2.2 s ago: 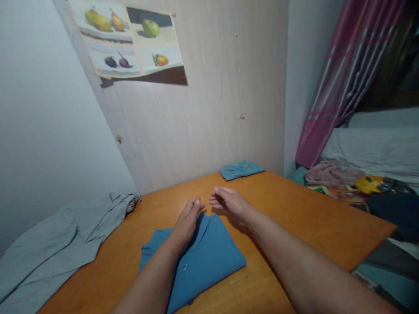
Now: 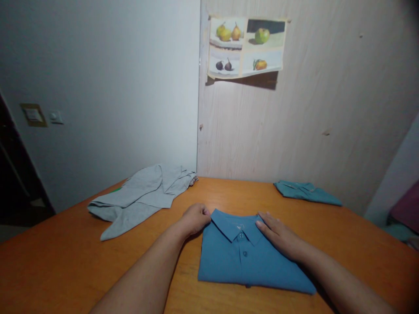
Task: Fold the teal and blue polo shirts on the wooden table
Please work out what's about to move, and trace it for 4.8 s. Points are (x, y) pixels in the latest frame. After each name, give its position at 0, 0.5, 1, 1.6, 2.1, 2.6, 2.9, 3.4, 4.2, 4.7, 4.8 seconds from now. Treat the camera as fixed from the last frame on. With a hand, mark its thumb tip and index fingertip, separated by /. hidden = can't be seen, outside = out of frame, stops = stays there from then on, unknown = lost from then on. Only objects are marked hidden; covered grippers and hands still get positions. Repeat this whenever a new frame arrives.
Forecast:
left hand: (209, 221)/(207, 222) (213, 219)/(205, 223) (211, 213)/(206, 217) (209, 206)/(210, 204) (236, 226)/(232, 210) (237, 230)/(232, 215) (235, 227)/(235, 216) (249, 257)/(238, 216) (245, 238)/(232, 208) (241, 239)/(227, 215) (241, 238)/(227, 215)

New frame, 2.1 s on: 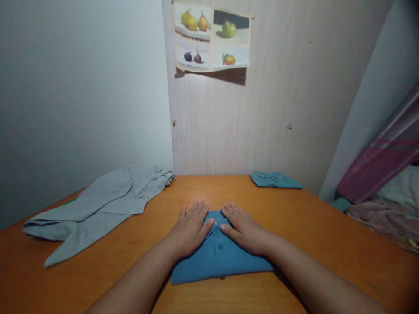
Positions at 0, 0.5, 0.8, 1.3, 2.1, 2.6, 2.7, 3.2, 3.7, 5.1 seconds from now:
left hand: (213, 222)/(210, 206) (214, 226)/(209, 212) (212, 223)/(212, 212) (225, 250)/(215, 212) (220, 233)/(209, 205) (217, 234)/(205, 212) (218, 234)/(205, 212) (201, 211)/(197, 200) (198, 214)/(196, 219) (187, 209)/(189, 211)
right hand: (221, 228)/(222, 209) (220, 229)/(221, 212) (221, 229)/(219, 211) (220, 234)/(217, 226) (228, 209)/(230, 199) (224, 223)/(228, 209) (224, 223)/(227, 209) (254, 191)/(248, 199) (247, 201)/(246, 205) (219, 207)/(224, 201)

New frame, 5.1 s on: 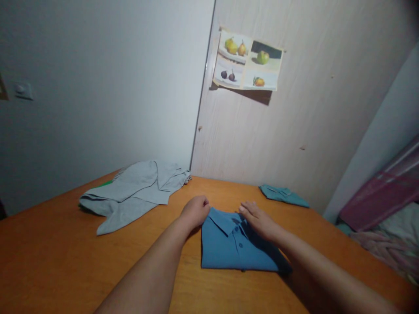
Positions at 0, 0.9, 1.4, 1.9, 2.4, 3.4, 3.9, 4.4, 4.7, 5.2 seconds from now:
blue polo shirt: (238, 243) (232, 244) (233, 243) (234, 243) (234, 243) (235, 242) (234, 242) (234, 242) (240, 242) (251, 241)
left hand: (208, 206)/(208, 209) (201, 206)/(201, 210) (210, 211)/(206, 213) (207, 215)/(205, 216) (203, 209)/(204, 209) (209, 217)/(210, 214) (208, 219)/(208, 207) stops
right hand: (239, 209)/(239, 205) (223, 222)/(229, 212) (223, 224)/(229, 213) (223, 223)/(228, 212) (225, 222)/(229, 212) (224, 221)/(227, 213) (224, 220)/(227, 212) (227, 220)/(229, 211) (218, 229)/(214, 229) (198, 247)/(210, 248)

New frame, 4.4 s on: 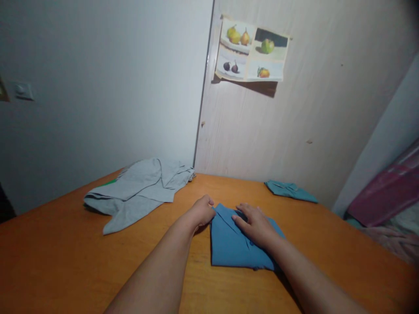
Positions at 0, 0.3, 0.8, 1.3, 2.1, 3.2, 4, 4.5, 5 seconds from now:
blue polo shirt: (242, 239) (249, 239) (261, 237) (261, 236) (259, 236) (259, 236) (239, 240) stops
left hand: (218, 217)/(215, 205) (219, 218)/(216, 208) (216, 219)/(215, 208) (216, 220)/(217, 212) (218, 218)/(219, 215) (208, 206)/(211, 204) (241, 220)/(231, 204) unknown
right hand: (235, 217)/(236, 208) (226, 226)/(222, 226) (206, 245)/(218, 246) (213, 232)/(218, 239) (219, 231)/(223, 236) (222, 237)/(214, 230) (255, 230)/(258, 214) (254, 239)/(258, 222) (295, 224)/(292, 234)

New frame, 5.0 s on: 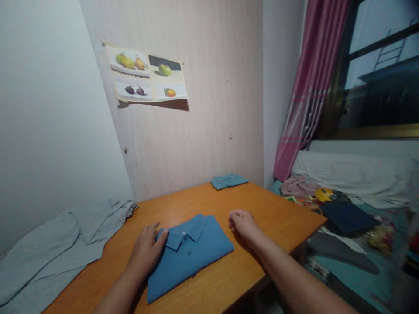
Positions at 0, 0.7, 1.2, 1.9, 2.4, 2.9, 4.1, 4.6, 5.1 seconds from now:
blue polo shirt: (190, 254) (189, 253) (188, 252) (209, 206) (224, 181) (226, 177) (228, 180) stops
left hand: (166, 230)/(160, 224) (159, 257)/(155, 261) (157, 250)/(158, 253) (187, 201)/(189, 194) (212, 179)/(208, 173) (216, 174)/(212, 170) (211, 177)/(214, 179) (218, 183)/(211, 179) (217, 183)/(210, 180)
right hand: (226, 214)/(227, 223) (214, 235)/(217, 228) unknown

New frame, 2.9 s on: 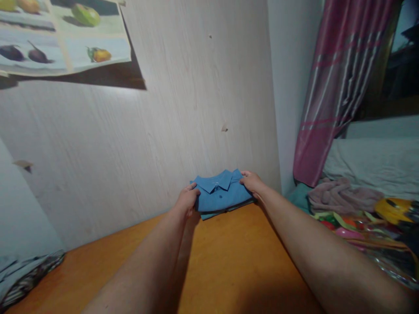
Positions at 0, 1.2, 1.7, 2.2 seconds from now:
left hand: (202, 192)/(198, 182) (196, 194)/(201, 198) (207, 203)/(198, 196) (206, 204)/(196, 198)
right hand: (237, 182)/(235, 176) (245, 189)/(243, 186) (245, 188)/(247, 183) (244, 180)/(245, 179)

